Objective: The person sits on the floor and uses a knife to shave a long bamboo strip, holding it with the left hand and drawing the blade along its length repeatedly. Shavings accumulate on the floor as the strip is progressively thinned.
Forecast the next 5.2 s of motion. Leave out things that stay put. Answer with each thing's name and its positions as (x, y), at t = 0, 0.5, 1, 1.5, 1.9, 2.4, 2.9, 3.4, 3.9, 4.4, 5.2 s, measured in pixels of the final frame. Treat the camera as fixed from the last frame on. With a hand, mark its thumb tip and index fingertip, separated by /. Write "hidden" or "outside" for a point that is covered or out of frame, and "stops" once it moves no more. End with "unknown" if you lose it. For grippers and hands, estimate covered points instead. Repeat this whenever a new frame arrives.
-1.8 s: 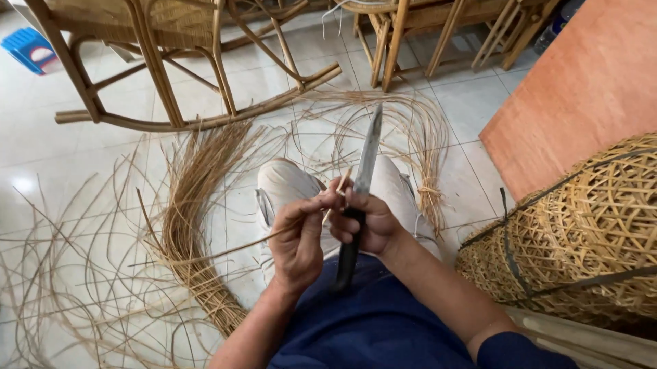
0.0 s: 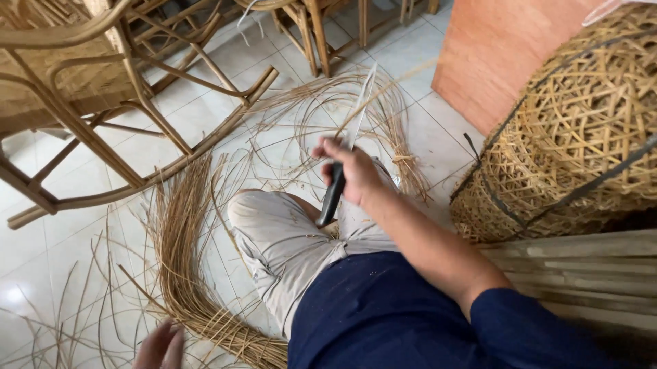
black-handled knife: (347, 149) (332, 178) (330, 185) (338, 172) (336, 159) (313, 217) (317, 236) (316, 235) (306, 241) (328, 225) (321, 215)
long thin bamboo strip: (344, 125) (307, 223) (312, 240) (321, 231) (293, 233) (307, 250) (310, 248) (311, 254) (310, 245) (305, 248) (317, 254)
left hand: (186, 337)/(173, 321) (284, 258)/(289, 252) (305, 279)/(288, 247) (319, 247)/(319, 231) (291, 239)/(294, 234) (305, 258)/(313, 245) (306, 257)/(314, 251) (308, 261)/(317, 268) (311, 253)/(311, 255) (302, 255)/(308, 261) (313, 260)/(320, 262)
right hand: (323, 143)/(321, 143) (310, 200)/(303, 202) (309, 214)/(303, 210) (316, 207)/(312, 203) (343, 167)/(320, 165) (334, 229)/(307, 229) (331, 246)/(306, 228) (331, 247)/(306, 226) (327, 254)/(303, 229) (333, 240)/(306, 213) (341, 230)/(317, 234)

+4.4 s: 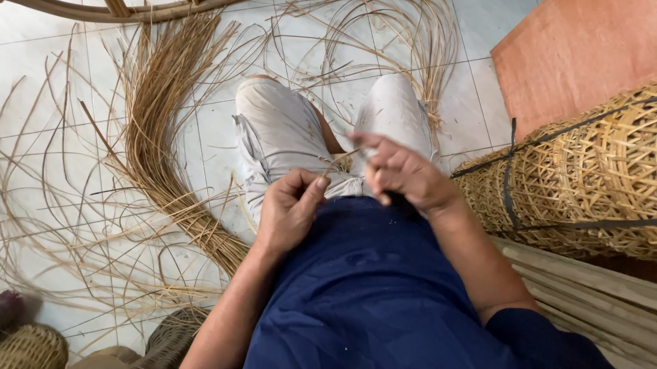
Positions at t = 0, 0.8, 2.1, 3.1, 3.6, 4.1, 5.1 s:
black-handled knife: (372, 159) (365, 144) (333, 177) (371, 140) (373, 130) (376, 140) (343, 161)
long thin bamboo strip: (326, 172) (339, 184) (336, 182) (337, 189) (350, 201) (325, 175) (334, 181)
left hand: (321, 178)/(324, 187) (333, 189)/(338, 194) (332, 189)/(332, 190) (335, 198)/(336, 211) (342, 207)/(345, 216) (318, 182)/(326, 188) (325, 189)/(333, 194)
right hand: (372, 178)/(348, 134) (382, 170)/(349, 163) (353, 199)/(333, 165) (360, 183)/(356, 144) (366, 192)/(361, 165) (383, 163)/(370, 117) (362, 185)/(342, 150)

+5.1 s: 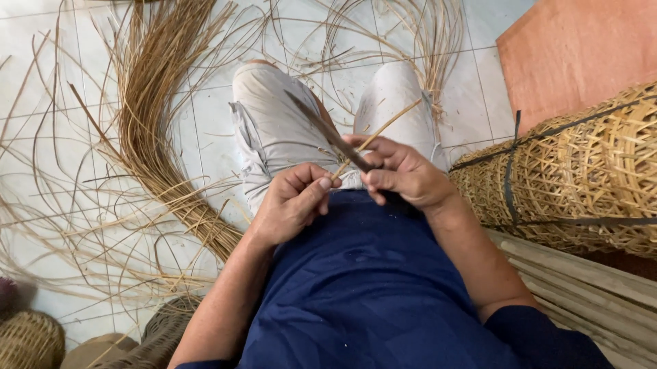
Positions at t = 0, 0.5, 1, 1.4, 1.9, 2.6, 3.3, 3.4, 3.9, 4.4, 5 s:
black-handled knife: (347, 152) (391, 146) (344, 146) (393, 126) (346, 149) (341, 152) (335, 159) (333, 153) (334, 160) (338, 149) (364, 121)
long thin bamboo strip: (337, 172) (325, 162) (332, 160) (330, 166) (339, 168) (342, 164) (340, 161) (349, 145) (348, 149) (337, 158) (337, 151)
left hand: (327, 180)/(335, 185) (313, 170)/(321, 170) (324, 173)/(326, 166) (321, 180)/(323, 173) (329, 180)/(334, 181) (354, 173)/(360, 160) (338, 167)/(337, 177) (337, 165)/(336, 173) (347, 165)/(350, 169) (333, 160)/(336, 159) (327, 165)/(335, 157)
right hand: (366, 178)/(346, 140) (391, 163)/(376, 109) (364, 172)/(350, 128) (394, 144)/(381, 104) (367, 176)/(352, 138) (359, 177)/(344, 141) (347, 178)/(339, 132) (351, 175)/(343, 132) (349, 182)/(341, 133) (351, 171)/(338, 132) (373, 147)/(368, 115)

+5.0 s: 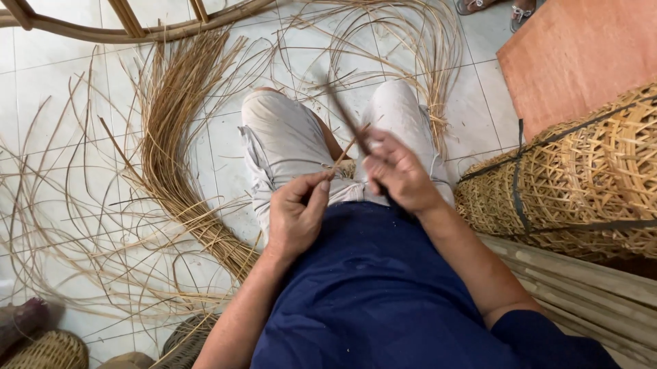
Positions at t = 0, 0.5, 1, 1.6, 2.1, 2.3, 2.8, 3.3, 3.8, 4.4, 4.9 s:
black-handled knife: (358, 138) (329, 171) (330, 171) (334, 180) (378, 138) (375, 139) (371, 147) (359, 167) (347, 161) (343, 189) (380, 151)
long thin bamboo strip: (334, 167) (340, 162) (339, 161) (345, 171) (342, 177) (350, 186) (358, 176) (359, 192) (352, 187) (336, 222) (356, 172)
left hand: (325, 181)/(333, 173) (327, 184)/(335, 185) (332, 181)/(335, 183) (335, 184)/(342, 190) (335, 187)/(343, 183) (342, 196)/(352, 192) (353, 185)/(353, 185) (355, 201)/(355, 199) (350, 174)/(351, 172) (249, 111)/(275, 144) (353, 182)/(354, 185)
right hand: (368, 162)/(362, 133) (350, 194)/(336, 149) (346, 193)/(335, 154) (346, 197)/(332, 160) (360, 180)/(368, 138) (360, 178)/(362, 158) (360, 181)/(358, 168) (359, 193)/(358, 192) (348, 198)/(346, 173) (342, 211)/(344, 207) (366, 176)/(359, 158)

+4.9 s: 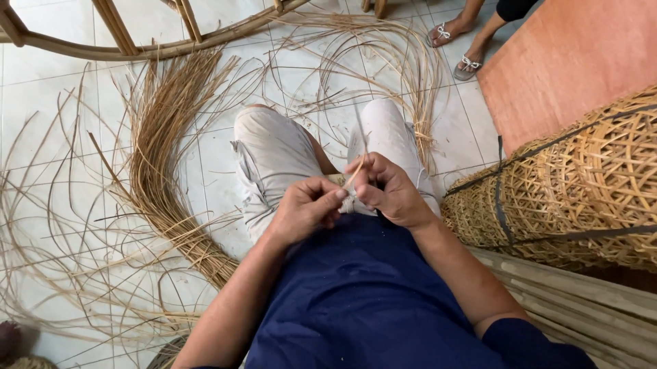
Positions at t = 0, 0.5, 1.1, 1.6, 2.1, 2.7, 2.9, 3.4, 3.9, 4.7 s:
black-handled knife: (369, 164) (376, 176) (407, 146) (351, 179) (348, 185) (388, 154) (333, 200) (335, 196) (395, 159) (362, 184)
long thin bamboo strip: (346, 184) (331, 194) (323, 191) (333, 187) (330, 193) (297, 184) (321, 186) (334, 188) (324, 200) (318, 183)
left hand: (343, 194)/(344, 197) (326, 203)/(326, 205) (317, 196)/(317, 206) (326, 194)/(330, 195) (324, 202)/(328, 208) (295, 190)/(303, 195) (312, 197)/(315, 207) (327, 203)/(327, 214) (318, 207)/(320, 214) (321, 186)/(322, 193)
right hand: (356, 188)/(349, 171) (374, 182)/(359, 158) (402, 151)/(395, 109) (356, 196)/(339, 164) (356, 201)/(336, 172) (387, 177)/(376, 126) (349, 219)/(326, 173) (348, 216)/(327, 181) (388, 163)/(379, 127) (377, 209)/(350, 160)

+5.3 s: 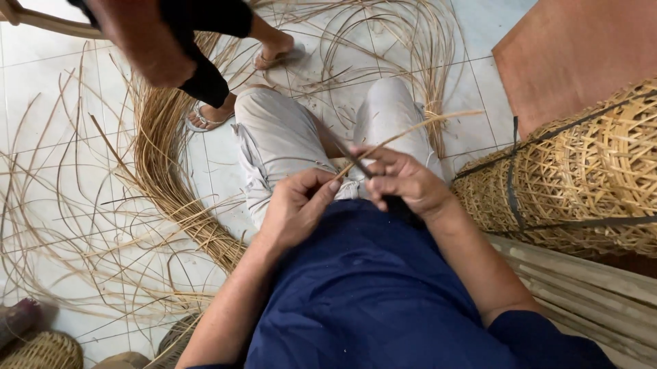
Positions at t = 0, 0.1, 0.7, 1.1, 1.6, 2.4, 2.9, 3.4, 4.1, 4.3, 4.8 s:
black-handled knife: (361, 166) (367, 154) (388, 152) (344, 178) (395, 132) (346, 172) (337, 177) (326, 175) (325, 171) (331, 178) (323, 188)
long thin bamboo strip: (340, 175) (336, 173) (342, 169) (339, 175) (330, 179) (339, 180) (343, 170) (336, 167) (336, 162) (334, 165) (335, 177)
left hand: (338, 182)/(342, 185) (332, 180)/(337, 180) (333, 182)/(338, 172) (330, 185)/(338, 186) (327, 188)/(333, 184) (332, 185)/(336, 194) (353, 189)/(355, 179) (338, 181)/(339, 189) (330, 182)/(330, 188) (335, 184)/(340, 189) (327, 187)/(339, 181)
right hand: (372, 185)/(351, 148) (377, 176)/(359, 138) (384, 160)/(372, 113) (352, 198)/(333, 163) (394, 143)/(385, 107) (360, 189)/(340, 153) (350, 194)/(329, 160) (341, 195)/(329, 150) (339, 188)/(322, 151) (342, 193)/(323, 151) (338, 203)/(320, 154)

